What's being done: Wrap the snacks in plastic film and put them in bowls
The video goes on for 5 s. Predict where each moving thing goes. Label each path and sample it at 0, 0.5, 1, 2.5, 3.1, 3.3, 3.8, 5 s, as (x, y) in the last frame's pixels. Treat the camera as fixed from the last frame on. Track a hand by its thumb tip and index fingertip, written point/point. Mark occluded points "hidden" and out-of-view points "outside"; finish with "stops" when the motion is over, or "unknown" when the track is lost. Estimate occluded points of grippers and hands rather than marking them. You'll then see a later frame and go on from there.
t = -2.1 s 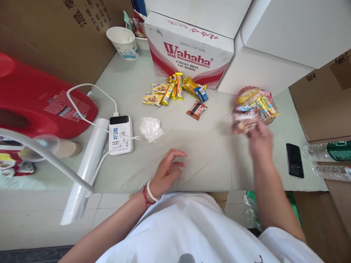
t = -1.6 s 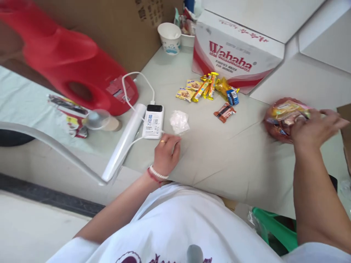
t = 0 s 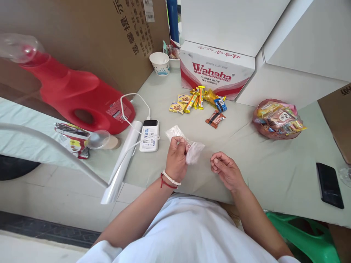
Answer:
clear plastic film sheet: (194, 152) (204, 159) (203, 158) (214, 159) (202, 159) (205, 153) (211, 157) (206, 151)
left hand: (187, 136)/(184, 144) (197, 146)/(198, 156) (186, 139)/(187, 146) (198, 145)/(198, 153) (188, 144)/(189, 149) (186, 141)/(186, 149) (195, 145)/(190, 150) (199, 151)/(199, 144)
right hand: (215, 160)/(212, 161) (208, 155)/(208, 155) (216, 175)/(214, 174) (240, 147)/(215, 142) (212, 157)/(213, 157) (227, 154)/(229, 156) (228, 143)/(231, 149) (210, 154)/(211, 156)

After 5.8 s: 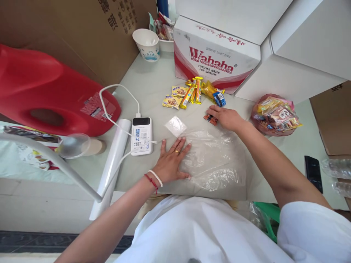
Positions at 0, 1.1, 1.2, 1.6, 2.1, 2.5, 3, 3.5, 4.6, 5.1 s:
clear plastic film sheet: (214, 159) (207, 161) (207, 161) (207, 161) (207, 161) (206, 157) (206, 148) (206, 151) (211, 157) (209, 159)
brown snack packet: (211, 118) (206, 160) stops
blue snack packet: (219, 98) (222, 101) (224, 102) (208, 154) (207, 160) (210, 158) (210, 158) (207, 155) stops
left hand: (190, 175)/(190, 145) (175, 168)/(186, 160) (173, 169)/(182, 163) (167, 180)/(183, 172) (179, 182)/(181, 167) (182, 176)/(185, 177) (186, 153)/(182, 159) (186, 172)/(186, 160) (190, 160)/(194, 152) (187, 160)/(186, 169)
right hand: (217, 117)/(209, 115) (220, 109)/(223, 96) (222, 107)/(225, 98) (211, 160)/(206, 146) (210, 167)/(205, 150) (228, 185)/(224, 178) (231, 147)/(229, 148) (210, 155)/(203, 153) (217, 165)/(201, 161) (214, 163)/(200, 162)

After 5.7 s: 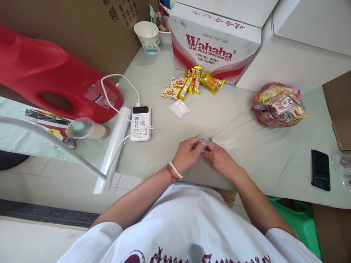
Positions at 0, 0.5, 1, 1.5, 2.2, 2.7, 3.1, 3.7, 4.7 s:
clear plastic film sheet: (211, 145) (212, 147) (222, 142) (332, 100) (301, 103) (301, 99) stops
clear plastic film sheet: (179, 109) (179, 109) (179, 109) (179, 109) (179, 109) (185, 112) (198, 148) (201, 156) (192, 146)
brown snack packet: (205, 148) (245, 133) (288, 118) (333, 101) (301, 105) (301, 101) stops
blue snack packet: (206, 142) (207, 142) (223, 142) hidden hidden hidden hidden hidden hidden
left hand: (200, 144)/(202, 148) (208, 147)/(201, 131) (219, 161)/(224, 137) (176, 164)/(181, 158) (176, 155)/(182, 152) (188, 118)/(187, 121) (199, 150)/(197, 149) (187, 154)/(186, 153) (179, 133)/(170, 137)
right hand: (205, 155)/(195, 154) (222, 149)/(224, 145) (220, 149)/(222, 139) (343, 98)/(333, 95) (304, 104)/(316, 104) unknown

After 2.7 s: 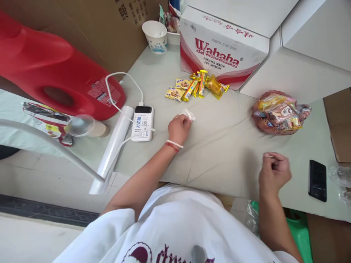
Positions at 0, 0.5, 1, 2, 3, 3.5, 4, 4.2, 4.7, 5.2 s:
clear plastic film sheet: (189, 115) (201, 154) (203, 162) (194, 150) (196, 130) (195, 123) (198, 129) (202, 140) (201, 135) (208, 147)
left hand: (191, 121)/(190, 124) (202, 156)/(200, 154) (189, 158)/(188, 157) (182, 136)/(172, 139) (174, 125)/(178, 136) (171, 126)/(184, 133) (183, 141)/(178, 144) (174, 147)/(173, 141) (195, 138)/(193, 136) (180, 134)/(178, 127)

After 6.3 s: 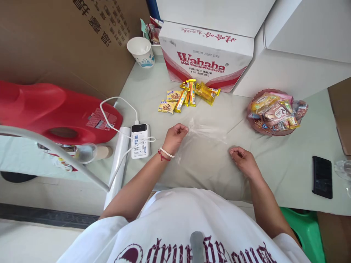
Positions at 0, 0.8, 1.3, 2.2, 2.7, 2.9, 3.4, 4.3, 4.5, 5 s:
clear plastic film sheet: (206, 150) (207, 147) (217, 140) (203, 141) (199, 146) (199, 146) (199, 146) (202, 135) (201, 138) (199, 141)
wide golden-yellow snack packet: (206, 93) (206, 93) (206, 93) (206, 93) (209, 122) (198, 142) (201, 143) (201, 142) (201, 143) (197, 142)
left hand: (190, 130)/(187, 133) (177, 124)/(178, 127) (197, 147)/(204, 144) (187, 154)/(183, 137) (187, 162)/(181, 138) (183, 158)/(179, 138) (175, 165)/(188, 160) (185, 141)/(193, 138) (186, 139)/(190, 134) (187, 142)/(191, 142)
right hand: (232, 150)/(231, 152) (236, 153)/(238, 152) (225, 150)/(221, 140) (211, 114)/(212, 109) (211, 128)/(210, 117) (206, 146)/(198, 138) (223, 170)/(218, 165) (202, 121)/(201, 119) (201, 130)/(199, 131) (201, 152)/(192, 150)

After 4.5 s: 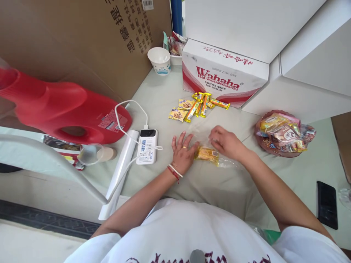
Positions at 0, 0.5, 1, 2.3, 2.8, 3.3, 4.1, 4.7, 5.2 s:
clear plastic film sheet: (211, 151) (210, 155) (213, 156) (278, 120) stops
wide golden-yellow snack packet: (208, 155) (205, 154) (211, 156) (274, 120) stops
white paper cup with blue print: (160, 61) (160, 61) (160, 61) (160, 61) (160, 61) (172, 88) (198, 147) (198, 160) (194, 163)
wad of folded plastic film sheets: hidden hidden hidden hidden hidden hidden (197, 148) (214, 132) (228, 118)
left hand: (193, 149)/(198, 144) (195, 152)/(199, 153) (206, 153)/(198, 148) (175, 176)/(181, 176) (176, 176)/(184, 172) (171, 179)/(179, 171) (193, 155)/(186, 143) (200, 168)/(189, 146) (189, 162)/(179, 150)
right hand: (211, 142)/(208, 143) (208, 165)/(199, 162) (227, 160)/(226, 159) (301, 107)/(305, 104) (178, 122)/(174, 112) unknown

